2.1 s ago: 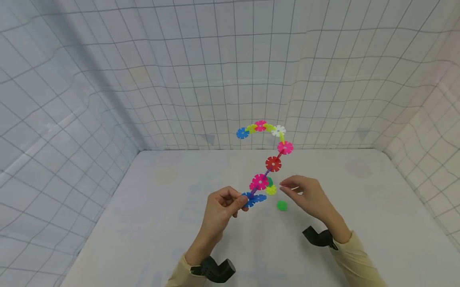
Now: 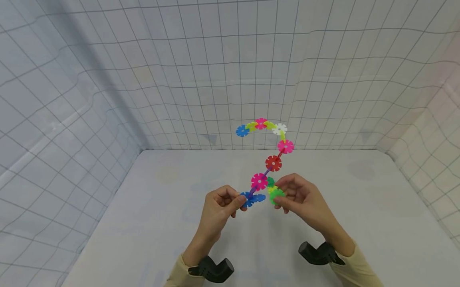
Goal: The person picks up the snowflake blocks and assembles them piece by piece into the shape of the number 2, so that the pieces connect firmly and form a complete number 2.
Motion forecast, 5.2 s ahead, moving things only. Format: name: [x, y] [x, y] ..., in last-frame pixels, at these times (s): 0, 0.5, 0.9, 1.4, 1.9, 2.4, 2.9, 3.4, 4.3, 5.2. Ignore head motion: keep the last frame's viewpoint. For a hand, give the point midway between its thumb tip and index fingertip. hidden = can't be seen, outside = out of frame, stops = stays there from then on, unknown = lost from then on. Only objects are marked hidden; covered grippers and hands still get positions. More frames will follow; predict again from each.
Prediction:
multicolored snowflake block assembly: [273, 163] [276, 165] [277, 166] [280, 168] [278, 167] [280, 165] [287, 168] [277, 174] [256, 161] [258, 163]
light green snowflake block: [277, 196] [275, 198] [273, 199] [273, 202] [271, 200] [273, 198] [275, 197] [266, 202] [244, 188] [246, 189]
left hand: [237, 200] [238, 202] [239, 203] [241, 202] [240, 201] [243, 199] [253, 206] [259, 205] [237, 194] [237, 195]
right hand: [269, 194] [269, 197] [268, 199] [267, 202] [267, 196] [270, 196] [271, 196] [263, 202] [264, 180] [267, 185]

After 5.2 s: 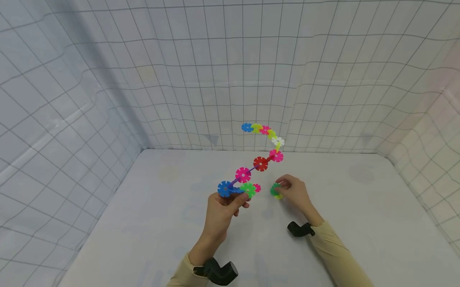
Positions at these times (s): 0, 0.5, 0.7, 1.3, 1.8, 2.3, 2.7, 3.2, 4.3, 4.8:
multicolored snowflake block assembly: [261, 163] [261, 164] [262, 166] [270, 171] [275, 176] [276, 178] [276, 178] [277, 180] stops
light green snowflake block: [248, 190] [247, 190] [248, 191] [255, 197] [258, 202] stops
dark green snowflake block: [276, 189] [276, 187] [274, 192] [273, 196] [275, 200] [276, 200] [279, 198] [279, 196] [282, 200] [282, 201]
left hand: [240, 196] [240, 197] [241, 197] [245, 202] [250, 205] stops
right hand: [268, 186] [271, 186] [269, 191] [267, 204] [267, 211] [267, 215] [268, 215] [268, 213] [273, 213] [271, 213]

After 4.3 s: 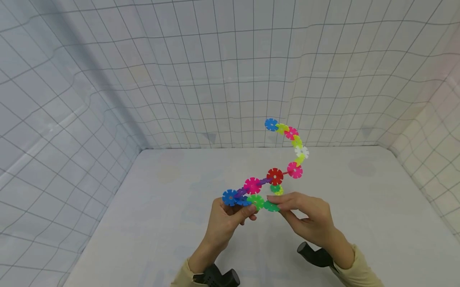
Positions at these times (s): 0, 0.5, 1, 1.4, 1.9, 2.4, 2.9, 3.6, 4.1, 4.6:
right hand: [271, 213] [269, 213] [270, 216] [271, 216] [270, 212] [274, 214] [270, 212] [268, 213] [267, 211] [271, 202]

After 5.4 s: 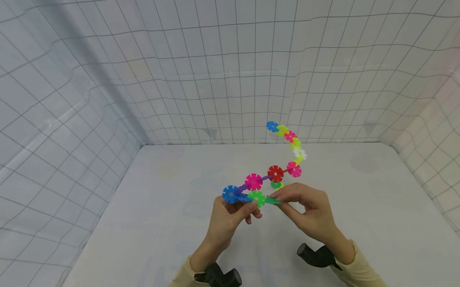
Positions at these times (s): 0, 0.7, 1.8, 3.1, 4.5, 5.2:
multicolored snowflake block assembly: [275, 174] [279, 177] [254, 160] [255, 159] [256, 161] [270, 172]
light green snowflake block: [257, 199] [259, 203] [240, 184] [240, 185] [241, 187] [250, 198]
pink snowflake block: [256, 181] [256, 181] [256, 181] [255, 182] [260, 187] [258, 196]
left hand: [249, 202] [253, 206] [234, 190] [233, 191] [234, 194] [244, 202]
right hand: [270, 202] [270, 212] [270, 184] [253, 184] [260, 186] [261, 205]

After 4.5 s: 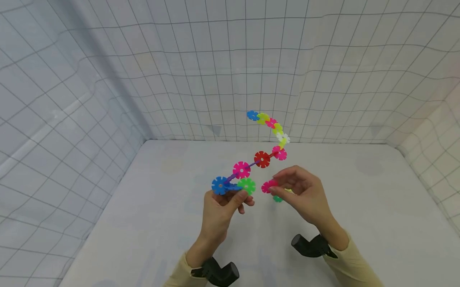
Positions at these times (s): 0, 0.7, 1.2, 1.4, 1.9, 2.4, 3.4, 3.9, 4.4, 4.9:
multicolored snowflake block assembly: [262, 159] [277, 171] [279, 174] [278, 174] [266, 163] [266, 163] [268, 166] [267, 164] [268, 165] [274, 169]
light green snowflake block: [247, 186] [256, 197] [258, 200] [258, 200] [249, 189] [248, 188] [248, 193] [247, 191] [248, 193] [253, 195]
pink snowflake block: [270, 187] [269, 197] [270, 201] [269, 202] [263, 190] [262, 189] [263, 195] [261, 193] [263, 195] [268, 198]
left hand: [240, 192] [250, 201] [253, 206] [252, 205] [243, 194] [240, 194] [240, 196] [240, 195] [241, 196] [246, 200]
right hand: [266, 185] [268, 205] [268, 212] [267, 212] [275, 190] [271, 197] [270, 197] [269, 196] [281, 191] [283, 198]

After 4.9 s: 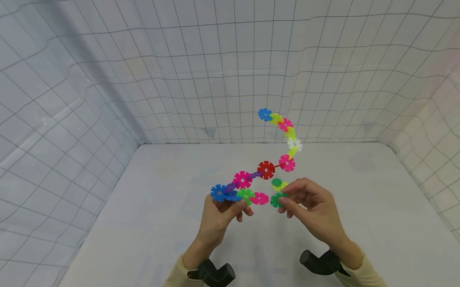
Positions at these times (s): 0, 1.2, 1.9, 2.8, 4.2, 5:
multicolored snowflake block assembly: [266, 170] [269, 172] [269, 174] [268, 170] [247, 171] [243, 169]
light green snowflake block: [246, 196] [251, 198] [248, 198] [251, 193] [233, 197] [228, 196]
dark green snowflake block: [277, 200] [277, 200] [274, 202] [275, 197] [257, 195] [254, 194]
pink snowflake block: [260, 199] [264, 199] [262, 200] [263, 196] [246, 197] [241, 196]
left hand: [239, 201] [246, 203] [244, 205] [245, 199] [249, 199] [244, 198]
right hand: [275, 198] [272, 200] [268, 201] [270, 196] [273, 177] [270, 186]

